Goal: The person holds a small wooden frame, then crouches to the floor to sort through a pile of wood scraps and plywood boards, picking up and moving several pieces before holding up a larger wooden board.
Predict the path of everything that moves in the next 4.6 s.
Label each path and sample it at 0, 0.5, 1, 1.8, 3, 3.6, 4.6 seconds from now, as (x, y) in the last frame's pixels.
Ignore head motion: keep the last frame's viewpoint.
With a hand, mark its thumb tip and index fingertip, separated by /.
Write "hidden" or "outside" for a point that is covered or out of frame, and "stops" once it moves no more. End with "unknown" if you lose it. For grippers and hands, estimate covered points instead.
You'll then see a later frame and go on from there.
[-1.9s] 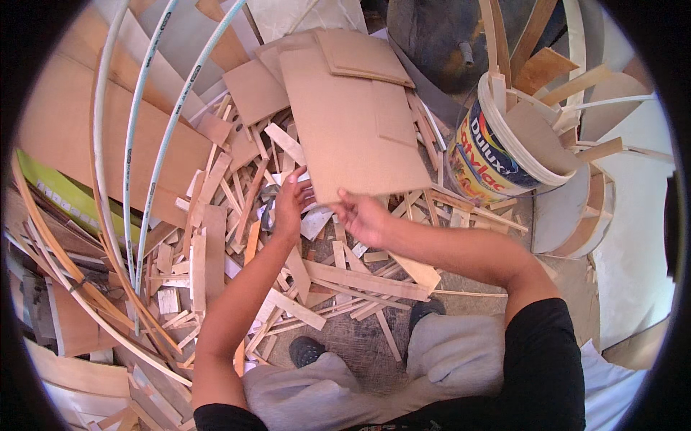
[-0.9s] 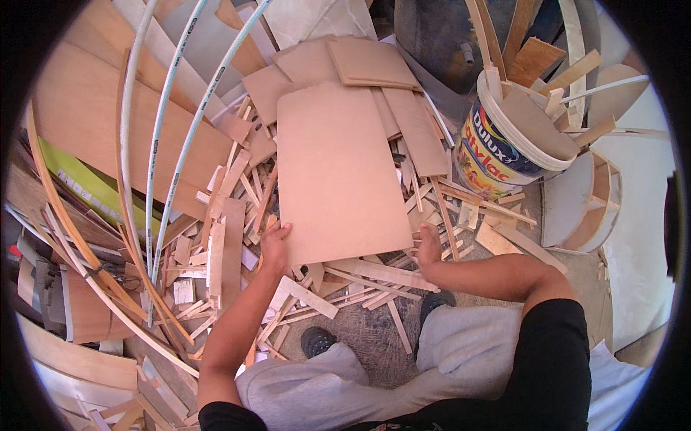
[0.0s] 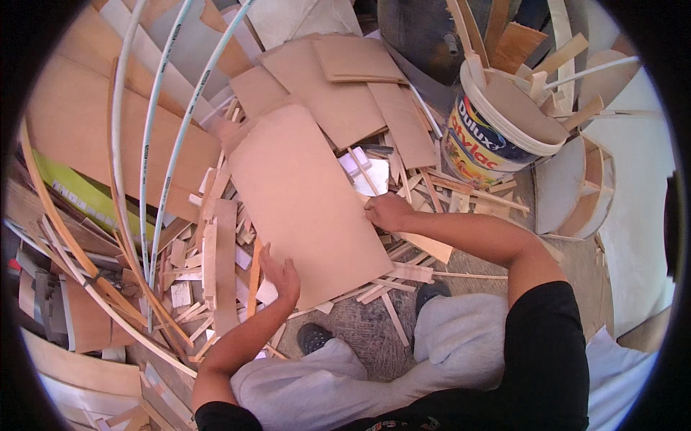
large tan fibreboard sheet: (307, 205) (305, 202) (334, 164) (310, 137) stops
left hand: (287, 261)/(267, 245) (280, 246)/(264, 244) (311, 211)/(306, 201) (272, 218)/(275, 213) unknown
right hand: (367, 216)/(372, 210) (360, 222)/(379, 221) (389, 148)/(397, 146) (336, 240)/(329, 224) outside outside (75, 285)/(81, 267)

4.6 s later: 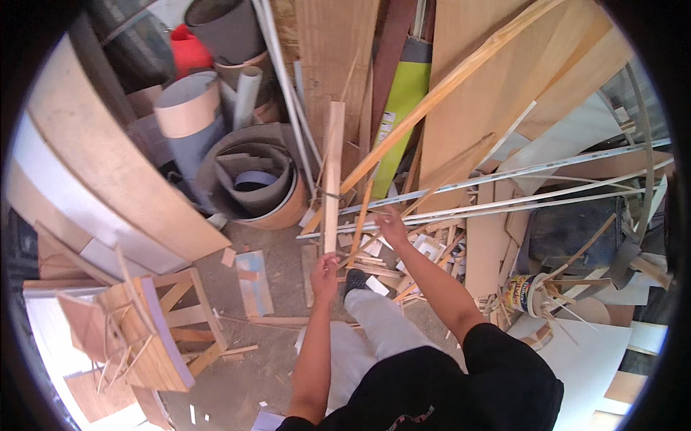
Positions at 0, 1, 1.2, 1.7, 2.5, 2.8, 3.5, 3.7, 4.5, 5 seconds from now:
long orange-brown wooden plank: (419, 112) (466, 117) (501, 109) (578, 124) (587, 180) (526, 187) (434, 224) (392, 221) (331, 217) (325, 217)
grey strap loop: hidden hidden hidden (414, 149) (396, 221) (317, 231) (289, 226) (260, 196) (280, 183) (295, 182)
left hand: (336, 258)/(337, 254) (371, 223)/(372, 220) (381, 209)/(383, 206) (410, 184)/(402, 162) (413, 237)/(408, 201) (340, 238)/(342, 229) (259, 248)/(256, 247) (279, 227)/(288, 218) (288, 198)/(290, 184) (305, 199)/(308, 187)
right hand: (377, 219)/(385, 208) (436, 121)/(458, 107) (474, 109)/(495, 92) (631, 144)/(602, 90) unknown

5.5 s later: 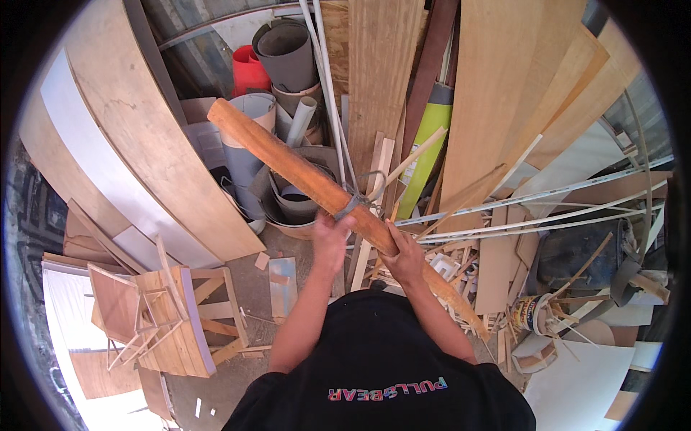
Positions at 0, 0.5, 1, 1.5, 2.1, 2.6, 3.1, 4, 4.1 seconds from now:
long orange-brown wooden plank: (365, 222) (357, 229) (357, 234) (354, 231) (365, 232) (375, 237) (380, 251) (382, 189) (385, 187)
grey strap loop: (352, 205) (328, 201) (321, 207) (318, 199) (302, 173) (304, 146) (274, 139) hidden hidden
left hand: (348, 217)/(340, 202) (331, 195)/(336, 188) (336, 218)/(329, 209) (335, 207)/(335, 201) (317, 181)/(317, 172) (281, 149)/(278, 140) (268, 136)/(261, 124) (377, 163)/(368, 155) (377, 156)/(368, 149)
right hand: (385, 256)/(389, 220) (378, 262)/(383, 228) (381, 265)/(384, 233) (377, 267)/(381, 234) (386, 270)/(393, 238) (398, 282)/(409, 251) (412, 298)/(417, 268) (410, 248)/(408, 246) (412, 246)/(411, 244)

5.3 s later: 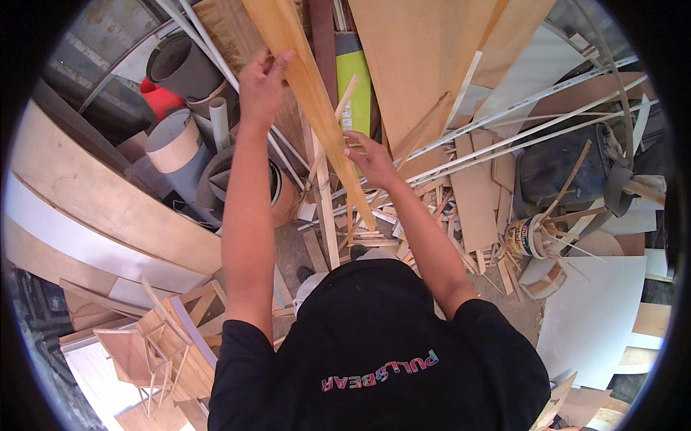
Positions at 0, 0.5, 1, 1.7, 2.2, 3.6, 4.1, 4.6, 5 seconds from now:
long orange-brown wooden plank: (313, 97) (322, 90) (307, 89) (285, 105) (304, 139) stops
long thin wooden strip: (569, 179) (569, 179) (569, 179) (569, 179) (569, 179) (569, 179) (569, 179) (569, 179) (560, 166)
left hand: (293, 50)/(293, 47) (313, 68)/(308, 64) (310, 139)/(312, 138) (322, 196)/(324, 195) (347, 237)/(349, 235) (444, 292)/(441, 287) (501, 286)/(497, 284) (529, 245)/(525, 244) (523, 247)/(519, 247)
right hand: (346, 149)/(348, 133) (339, 134)/(341, 127) (324, 162)/(326, 152) (338, 194)/(337, 184) (387, 251)/(387, 240) (469, 301)/(471, 291) (520, 284)/(523, 276) (543, 259)/(544, 252) (541, 211)/(547, 201)

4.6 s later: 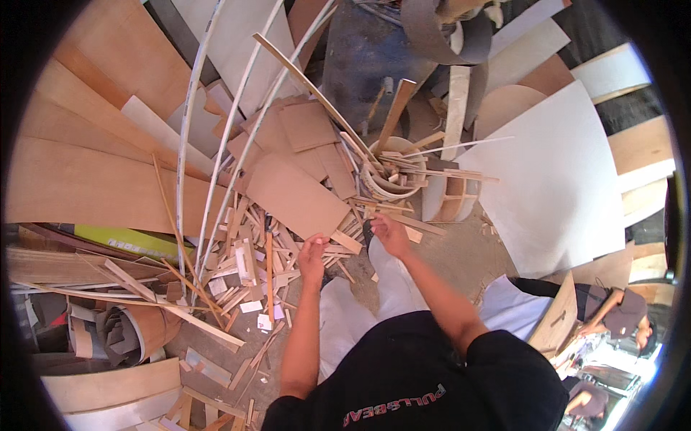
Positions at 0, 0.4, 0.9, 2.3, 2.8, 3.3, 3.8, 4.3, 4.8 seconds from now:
long thin wooden strip: (315, 95) (307, 91) (302, 96) (312, 125) (367, 143) stops
brown wooden slat: (394, 114) (394, 114) (394, 114) (394, 114) (394, 114) (442, 149) stops
left hand: (318, 239)/(321, 235) (334, 233)/(336, 231) (346, 224)/(347, 223) (383, 153)/(376, 145) (388, 175)/(385, 171) (410, 185)/(401, 164) (354, 230)/(355, 225) (320, 253)/(317, 249) (319, 247)/(322, 228)
right hand: (374, 228)/(373, 215) (346, 158)/(342, 140) (404, 158)/(404, 161) (395, 135)/(396, 118) (442, 161)/(438, 160) (431, 155)/(431, 159) (398, 220)/(397, 214) (347, 232)/(352, 229) (340, 214)/(340, 216)

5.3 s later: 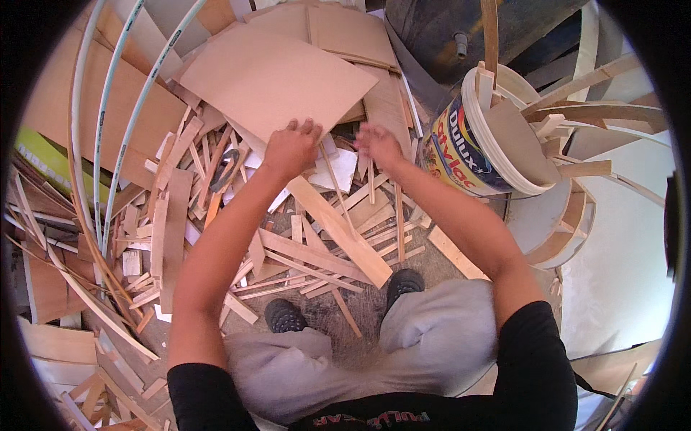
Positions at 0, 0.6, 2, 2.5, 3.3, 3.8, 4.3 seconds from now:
large tan fibreboard sheet: (276, 86) (276, 93) (283, 89) (291, 50) (289, 61) stops
pale flat wooden plank: (333, 224) (325, 219) (253, 255) stops
white panel with blue print: hidden hidden (278, 190) (289, 165) (316, 219) (287, 236) (297, 249)
small white offcut: hidden hidden (260, 159) (249, 163) (270, 205) (276, 208) (276, 208)
left hand: (310, 150)/(316, 125) (294, 172)/(294, 153) (266, 187)/(255, 188) (268, 193)/(266, 159) (280, 241)/(287, 207) (258, 213)/(252, 171) (234, 202)/(223, 180)
right hand: (361, 134)/(359, 126) (346, 227)/(361, 211) (334, 117)/(338, 121) (373, 47)/(374, 44) (309, 197)/(300, 165) (326, 255)/(305, 230) (326, 250)/(309, 238)

